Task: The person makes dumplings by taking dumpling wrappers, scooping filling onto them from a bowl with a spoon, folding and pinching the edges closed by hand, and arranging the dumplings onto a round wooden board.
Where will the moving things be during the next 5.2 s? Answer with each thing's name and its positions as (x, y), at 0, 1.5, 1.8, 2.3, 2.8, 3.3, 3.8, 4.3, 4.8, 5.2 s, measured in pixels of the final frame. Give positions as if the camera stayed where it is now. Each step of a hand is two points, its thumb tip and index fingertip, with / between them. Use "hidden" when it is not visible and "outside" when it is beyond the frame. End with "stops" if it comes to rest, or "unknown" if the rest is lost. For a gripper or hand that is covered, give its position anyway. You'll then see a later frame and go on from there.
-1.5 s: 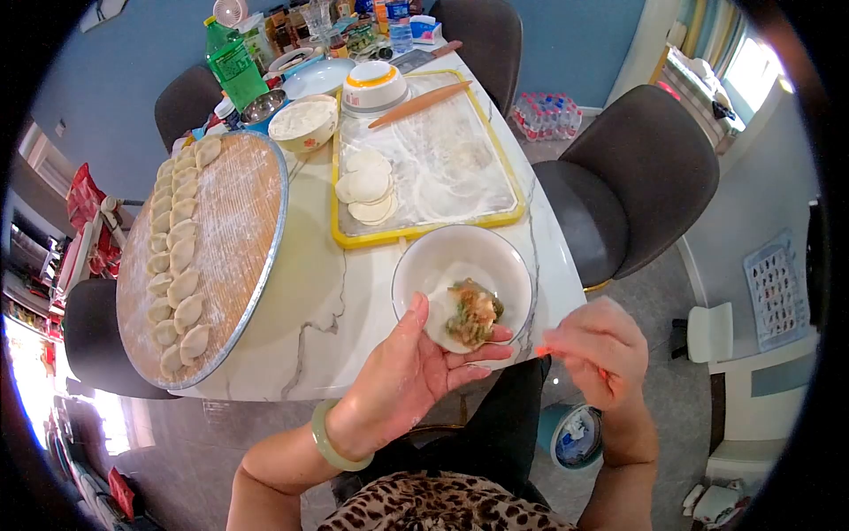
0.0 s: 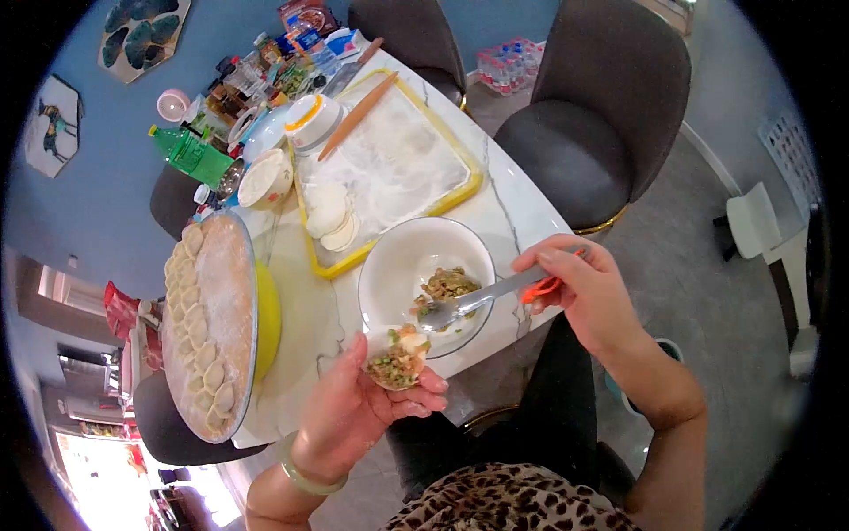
metal filling spoon with red string: (494, 289) (518, 280) (521, 280) (498, 383) (494, 395) (496, 345) (492, 335) (475, 375) (450, 394) (442, 396)
dumpling wrapper with filling: (397, 358) (424, 339) (430, 333) (424, 323) (425, 353) (408, 353) (405, 357) (391, 359) stops
left hand: (336, 312)/(409, 328) (371, 295)/(432, 306) (370, 290)/(437, 291) (360, 290)/(428, 277) (359, 312)/(430, 302) (333, 310)/(398, 286) (342, 317)/(392, 298) (328, 327)/(372, 300) (328, 334)/(363, 304) (324, 332)/(362, 305)
right hand: (535, 230)/(514, 240) (553, 223)/(529, 236) (559, 231)/(534, 242) (558, 404)/(541, 387) (530, 421)/(514, 402) (546, 341)/(521, 332) (538, 290)/(511, 292) (527, 389)/(503, 378) (490, 405)/(459, 412) (482, 412)/(445, 418)

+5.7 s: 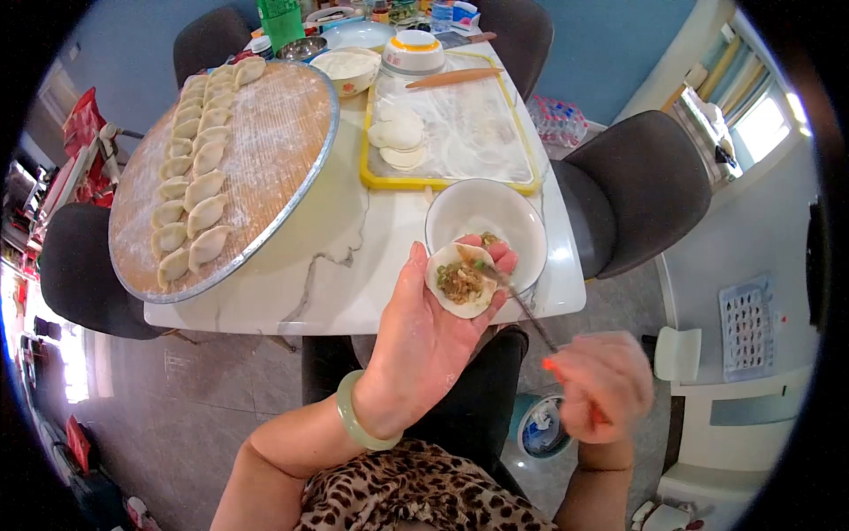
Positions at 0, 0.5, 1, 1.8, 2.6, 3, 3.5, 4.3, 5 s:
metal filling spoon with red string: (533, 319) (581, 299) (529, 322) (529, 299) (511, 254) (494, 268) (520, 311) (481, 360) (487, 338)
dumpling wrapper with filling: (462, 280) (464, 289) (468, 290) (450, 292) (370, 313) (414, 319) (430, 319) (417, 341) (419, 332)
left hand: (405, 225)/(467, 219) (405, 232)/(472, 225) (413, 230)/(480, 223) (394, 231)/(464, 225) (318, 260)/(369, 256) (377, 268)/(424, 277) (389, 267)/(438, 271) (365, 288)/(425, 287) (371, 282)/(426, 278)
right hand: (543, 355)/(548, 342) (613, 317)/(600, 305) (540, 346)/(541, 326) (582, 298)/(564, 289) (535, 249)/(527, 237) (516, 260)/(508, 248) (558, 289)/(538, 283) (520, 353)/(497, 347) (538, 319)/(518, 317)

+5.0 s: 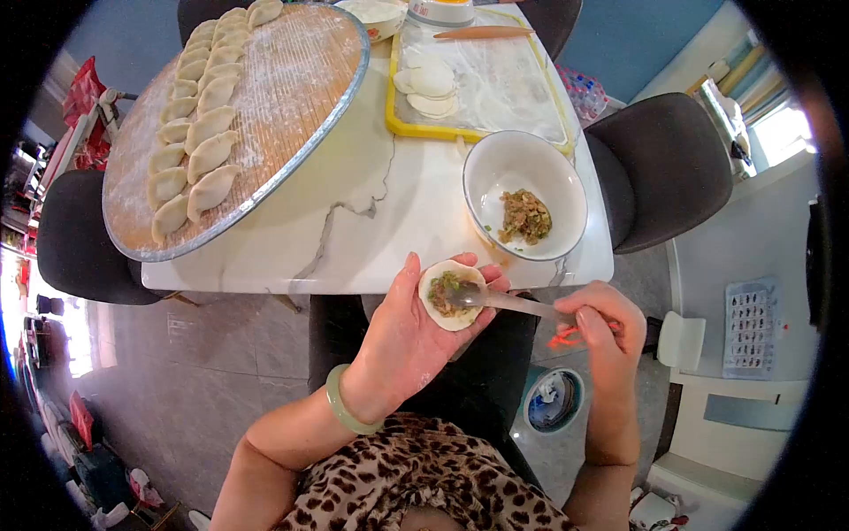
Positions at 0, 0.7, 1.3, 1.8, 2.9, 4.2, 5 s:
metal filling spoon with red string: (524, 305) (565, 250) stops
dumpling wrapper with filling: (452, 295) (452, 320) (488, 345) (474, 387) (478, 367) (475, 350) (468, 374)
left hand: (401, 236)/(462, 235) (410, 255)/(468, 262) (445, 283)/(511, 290) (491, 394)/(510, 343) (474, 363)/(491, 323) (461, 339)/(477, 333) (451, 339)/(466, 342)
right hand: (584, 288)/(561, 284) (587, 236)/(582, 220) (491, 350)/(499, 347) (489, 364)/(498, 357) (476, 368)/(465, 304) (455, 345)/(438, 293) (439, 338)/(430, 313)

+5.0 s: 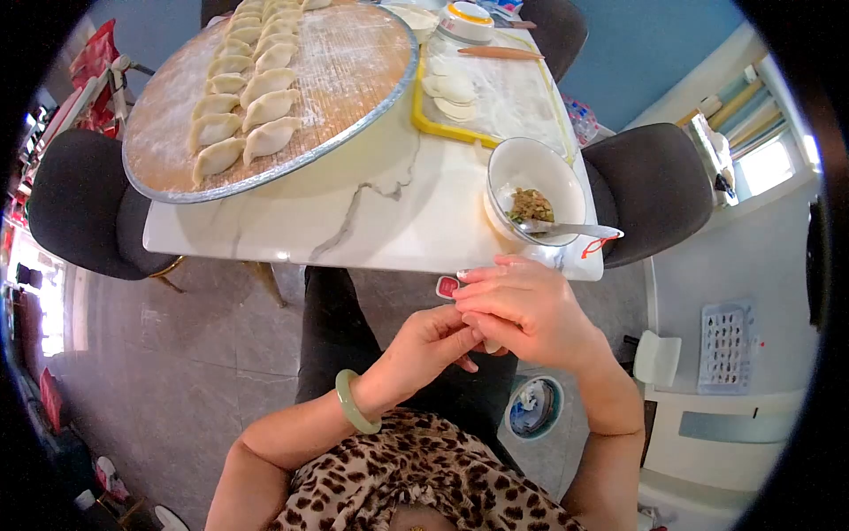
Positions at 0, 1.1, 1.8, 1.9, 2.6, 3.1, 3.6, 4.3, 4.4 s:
dumpling wrapper with filling: (488, 341) (469, 342) (470, 343) (468, 347) (465, 351) (464, 350) (489, 339) (459, 345) (460, 350)
left hand: (471, 309)/(483, 315) (490, 338)/(485, 299) (492, 337)/(490, 303) (494, 340)/(492, 306) (485, 344)/(484, 313) (488, 342)/(491, 308) (510, 324)/(506, 303) (458, 295)/(469, 311) (460, 298)/(469, 316)
right hand: (464, 304)/(457, 280) (504, 338)/(526, 323) (507, 337)/(517, 290) (506, 339)/(517, 292) (491, 345)/(503, 288) (482, 344)/(493, 282) (541, 312)/(508, 263) (473, 300)/(452, 290) (479, 305)/(455, 294)

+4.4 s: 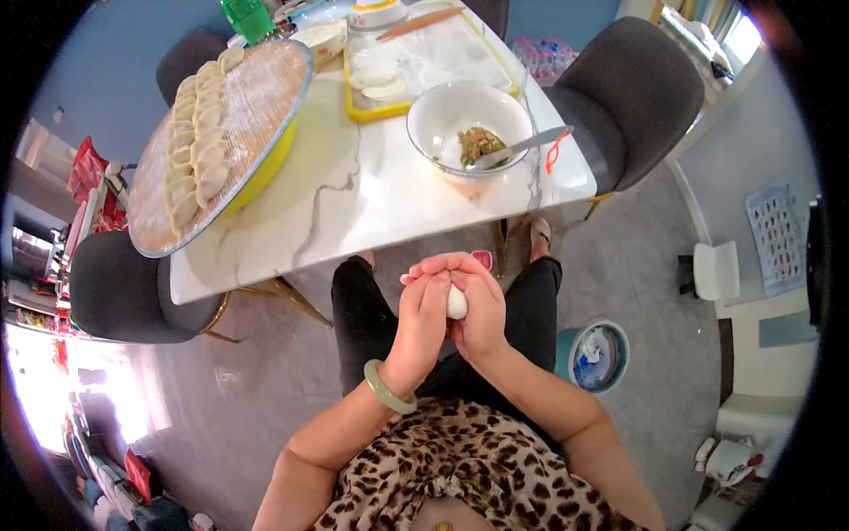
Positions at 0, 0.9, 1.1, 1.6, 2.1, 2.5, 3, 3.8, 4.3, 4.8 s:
dumpling wrapper with filling: (456, 301) (443, 272) (457, 276) (361, 127) (233, 44) (230, 51) stops
round white dumpling wrapper: (379, 73) (379, 73) (379, 73) (379, 73) (379, 73) (379, 73) (379, 73) (376, 62) (363, 73) (387, 187)
left hand: (426, 246)/(448, 263) (401, 226)/(445, 246) (425, 237)/(449, 243) (315, 169)/(328, 162) (336, 180)/(342, 171) (334, 181)/(338, 172) (326, 183)/(337, 180) (323, 181)/(329, 175) (299, 147)/(325, 136) (340, 153)/(380, 136)
right hand: (445, 247)/(416, 243) (468, 232)/(444, 218) (442, 256)/(440, 222) (338, 119)/(328, 104) (231, 43)/(230, 38) (228, 44)/(229, 40) (366, 30)/(369, 29) (368, 44)/(372, 41) (359, 54)/(365, 55) (502, 31)/(493, 25)

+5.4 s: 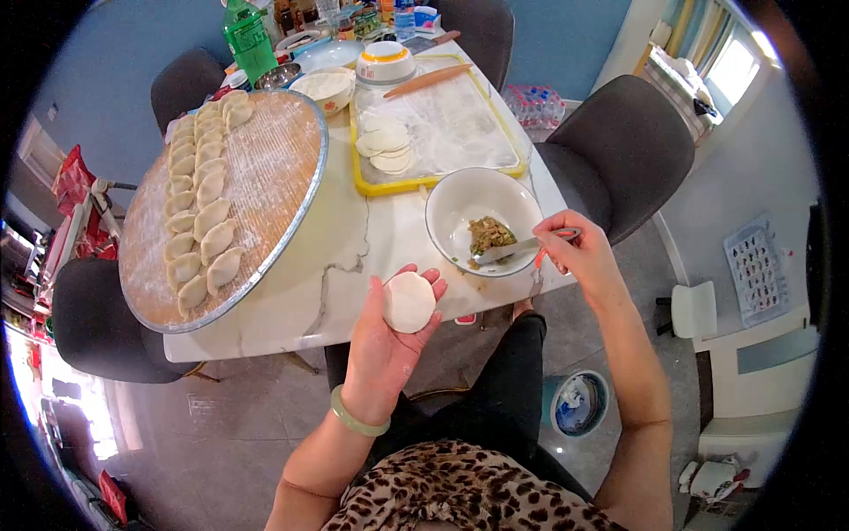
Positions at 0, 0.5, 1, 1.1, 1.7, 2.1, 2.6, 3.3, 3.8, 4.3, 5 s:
metal filling spoon with red string: (525, 246) (521, 228) (509, 246) (508, 243) (527, 243) (512, 244) (512, 262) (486, 327) (529, 244) (518, 266) (527, 323)
round white dumpling wrapper: (409, 303) (405, 318) (424, 310) (433, 312) (443, 310) (439, 308) (447, 303) (455, 298) (452, 299) (452, 301) (465, 313)
left hand: (364, 259)/(401, 250) (373, 272)/(402, 269) (393, 265)/(424, 265) (400, 266)/(434, 267) (415, 266)/(446, 266) (410, 265)/(441, 265) (418, 255)/(450, 257) (414, 255)/(458, 249) (415, 254)/(454, 252) (417, 255)/(453, 255) (419, 270)/(466, 268)
right hand: (530, 217)/(526, 210) (525, 214)/(515, 205) (507, 236)/(499, 226) (507, 235)/(501, 226) (539, 235)/(529, 229) (519, 238)/(509, 229) (522, 248)/(508, 242) (497, 345)/(480, 326) (547, 252)/(532, 233) (537, 261)/(522, 250) (556, 312)/(538, 307)

